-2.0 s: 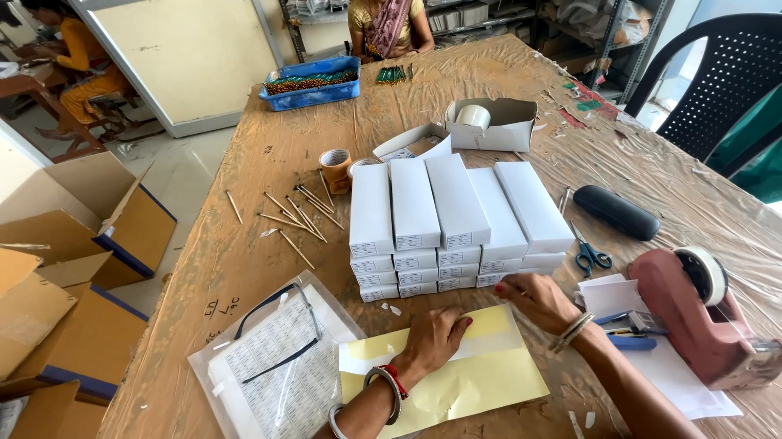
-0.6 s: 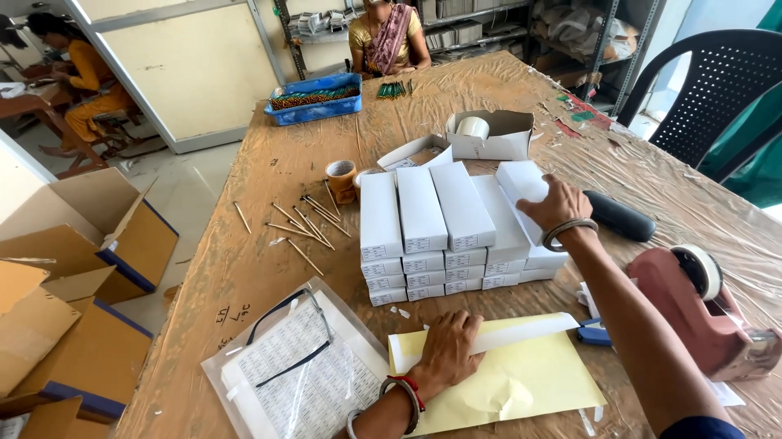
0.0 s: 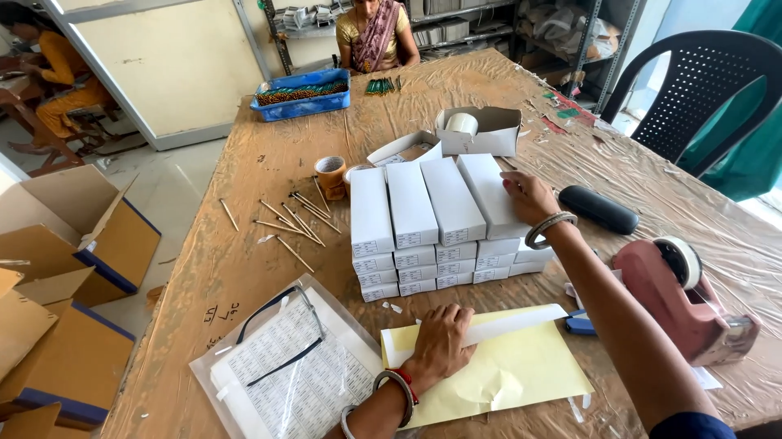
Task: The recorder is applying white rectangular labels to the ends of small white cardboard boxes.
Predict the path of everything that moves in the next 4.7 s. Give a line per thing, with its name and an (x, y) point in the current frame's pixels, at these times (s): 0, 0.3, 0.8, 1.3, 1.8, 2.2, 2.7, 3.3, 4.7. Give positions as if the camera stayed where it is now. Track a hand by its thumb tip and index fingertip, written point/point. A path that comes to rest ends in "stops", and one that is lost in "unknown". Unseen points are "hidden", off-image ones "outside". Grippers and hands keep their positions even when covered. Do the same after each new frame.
yellow-backed label sheet: (491, 365) (491, 363) (494, 364) (498, 367) (494, 365) (490, 358) (527, 360) (517, 321) (509, 413)
left hand: (474, 339)/(470, 312) (475, 338)/(470, 311) (475, 338)/(472, 315) (478, 336)/(477, 317) (474, 337)/(475, 315) (471, 334)/(470, 305) (536, 395)/(523, 334) (426, 332)/(404, 292) (451, 362)/(444, 366)
right hand: (507, 183)/(503, 174) (520, 190)/(514, 182) (502, 195)/(516, 183) (493, 199)/(506, 181) (513, 194)/(515, 185) (550, 244)/(542, 233) (613, 328)/(589, 320) (605, 349)/(601, 327) (580, 387)/(575, 344)

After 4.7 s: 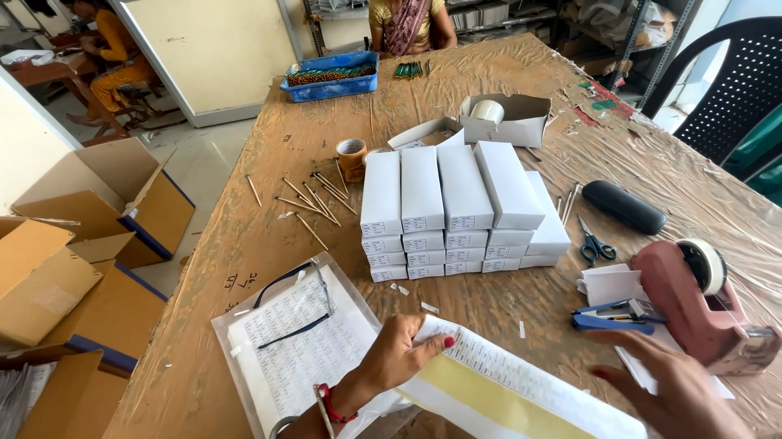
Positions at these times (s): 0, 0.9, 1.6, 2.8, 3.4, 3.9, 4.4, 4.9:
yellow-backed label sheet: (507, 393) (497, 372) (490, 363) (482, 354) (505, 375) (495, 376) (500, 374) (500, 373)
small white printed label: hidden (462, 311) (500, 240) (489, 240) (497, 238) stops
small white printed label: hidden hidden hidden hidden hidden (470, 328) (517, 231) (513, 227)
left hand: (452, 339)/(446, 343) (463, 307)/(453, 329) (460, 308)/(456, 330) (459, 309)/(459, 325) (447, 301)/(445, 319) (458, 310)/(458, 319) stops
right hand: (585, 376)/(584, 334) (471, 316)/(475, 310) (515, 251)/(519, 248) (503, 246)/(513, 253) (467, 336)/(474, 317) (477, 329)/(480, 324) (528, 239)/(533, 235) (522, 234)/(526, 232)

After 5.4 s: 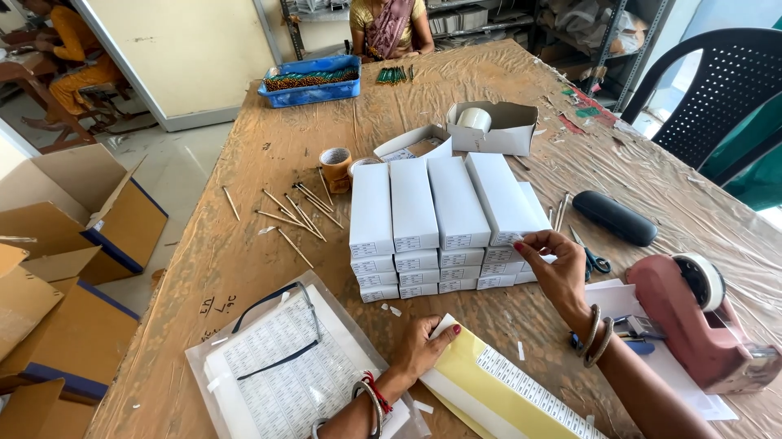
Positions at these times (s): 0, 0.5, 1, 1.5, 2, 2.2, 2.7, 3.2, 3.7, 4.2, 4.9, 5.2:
yellow-backed label sheet: (505, 391) (504, 392) (504, 390) (505, 390) (532, 391) (530, 394) (532, 388) stops
small white printed label: hidden hidden hidden hidden hidden hidden (493, 346) (541, 267) (540, 265) stops
right hand: (517, 246)/(521, 244) (523, 230)/(536, 222) (496, 243)/(509, 214) (508, 256)/(510, 217) (499, 351)/(497, 327) (494, 353)/(496, 334) (506, 332)/(507, 329) (552, 272)/(557, 269) (550, 269)/(555, 268) (549, 264)/(554, 263) (556, 254)/(557, 242) (530, 267)/(550, 241)

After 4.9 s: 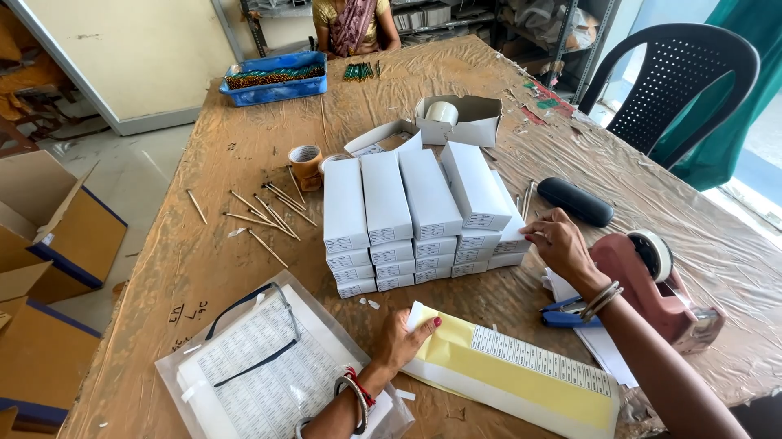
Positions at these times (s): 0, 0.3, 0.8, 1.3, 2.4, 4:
yellow-backed label sheet: (511, 371) (509, 369) (510, 367) (505, 368) (514, 375) (494, 365)
small white printed label: hidden hidden hidden (479, 337) (502, 265) (503, 258)
left hand: (440, 321)/(436, 324) (440, 320)/(435, 323) (439, 317)/(435, 321) (439, 318)/(433, 322) (442, 323)/(437, 325) (424, 309)/(426, 307)
right hand: (522, 240)/(522, 228) (498, 254)/(516, 228) (488, 330)/(487, 310) (484, 329)/(488, 325) (511, 269)/(515, 266) (526, 364)/(521, 331)

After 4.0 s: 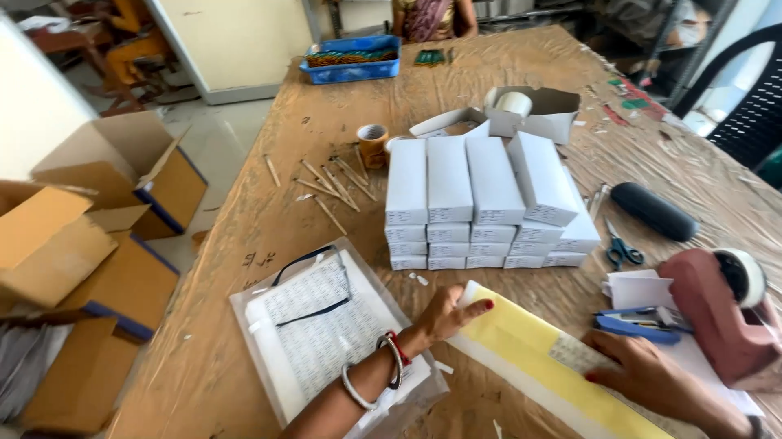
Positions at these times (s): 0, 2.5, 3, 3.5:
yellow-backed label sheet: (550, 366) hidden hidden outside
dark-framed eyeglasses: (323, 282) (739, 178) hidden hidden
clear plastic sleeve of label sheets: (330, 338) (330, 338) (345, 331) (359, 345)
left hand: (485, 296)/(485, 295) (725, 245)/(717, 229) (387, 433)/(379, 384) (390, 382)/(385, 372)

